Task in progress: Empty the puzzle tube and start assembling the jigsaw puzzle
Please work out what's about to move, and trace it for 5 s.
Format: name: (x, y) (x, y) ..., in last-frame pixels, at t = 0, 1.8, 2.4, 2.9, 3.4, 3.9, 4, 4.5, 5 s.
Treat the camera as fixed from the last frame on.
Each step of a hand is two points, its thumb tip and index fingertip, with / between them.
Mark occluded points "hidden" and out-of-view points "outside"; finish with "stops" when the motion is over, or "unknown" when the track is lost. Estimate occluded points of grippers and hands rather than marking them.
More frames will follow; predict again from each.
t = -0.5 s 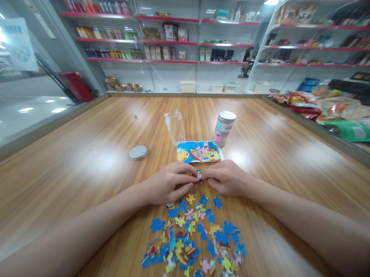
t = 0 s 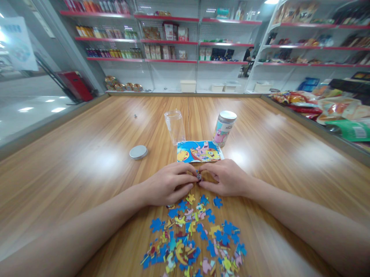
left hand: (192, 186)/(201, 184) (192, 182)/(200, 173) (192, 182)/(199, 173) (191, 182)/(200, 173) (192, 180)/(200, 173) (188, 175)/(196, 175) (189, 176)/(197, 175) (190, 181)/(199, 177) (190, 181)/(200, 179)

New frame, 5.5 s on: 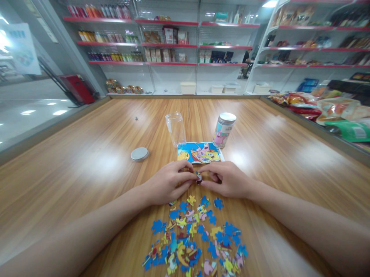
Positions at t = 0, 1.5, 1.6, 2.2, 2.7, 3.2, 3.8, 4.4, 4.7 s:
left hand: (191, 183)/(200, 180) (189, 183)/(190, 185) (189, 183)/(190, 185) (190, 187)/(203, 183) stops
right hand: (204, 183)/(199, 174) (209, 181)/(206, 182) (210, 181)/(206, 182) (213, 211)/(214, 200) (219, 228)/(221, 206) (210, 216)/(222, 202) (207, 219)/(222, 202) (208, 214)/(221, 202) (211, 207)/(220, 202)

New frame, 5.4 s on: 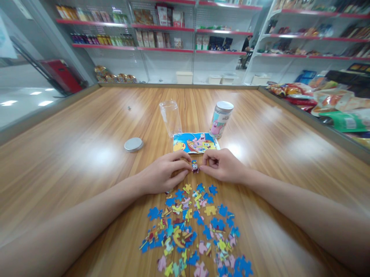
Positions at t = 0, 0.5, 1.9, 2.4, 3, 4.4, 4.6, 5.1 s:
right hand: (202, 169)/(207, 169) (202, 170)/(202, 170) (202, 169)/(203, 171) (199, 192)/(199, 191) (200, 189)/(200, 189) outside (188, 208)/(192, 207) (204, 164)/(202, 160)

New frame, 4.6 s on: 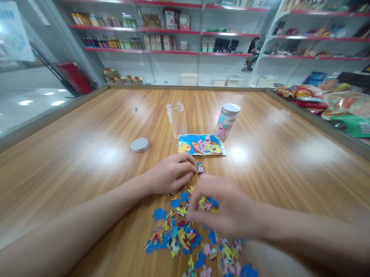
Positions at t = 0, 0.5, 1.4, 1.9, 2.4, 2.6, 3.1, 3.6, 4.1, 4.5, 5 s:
pink and yellow puzzle piece: hidden (207, 164) (202, 172) (201, 174) (201, 175) (200, 175) (200, 174) (201, 176) stops
right hand: (193, 211)/(198, 209) (209, 166)/(206, 162) (206, 175)/(200, 168) (206, 177)/(203, 173) (205, 177)/(203, 174) (205, 178)/(202, 173) (205, 178)/(201, 171) (207, 180)/(202, 175) (208, 174)/(204, 174) (205, 172)/(202, 169) (205, 172)/(202, 170)

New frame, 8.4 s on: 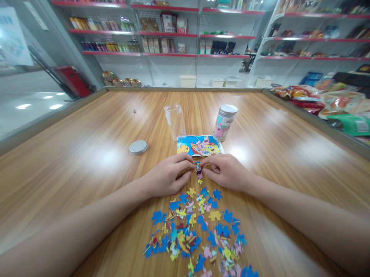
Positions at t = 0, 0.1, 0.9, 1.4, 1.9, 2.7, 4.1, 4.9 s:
left hand: (190, 174)/(197, 172) (190, 172)/(196, 171) (190, 174)/(197, 174) (190, 174)/(197, 173) (190, 175)/(197, 174) (190, 180)/(201, 179) (189, 186)/(201, 185) (190, 186)/(201, 186)

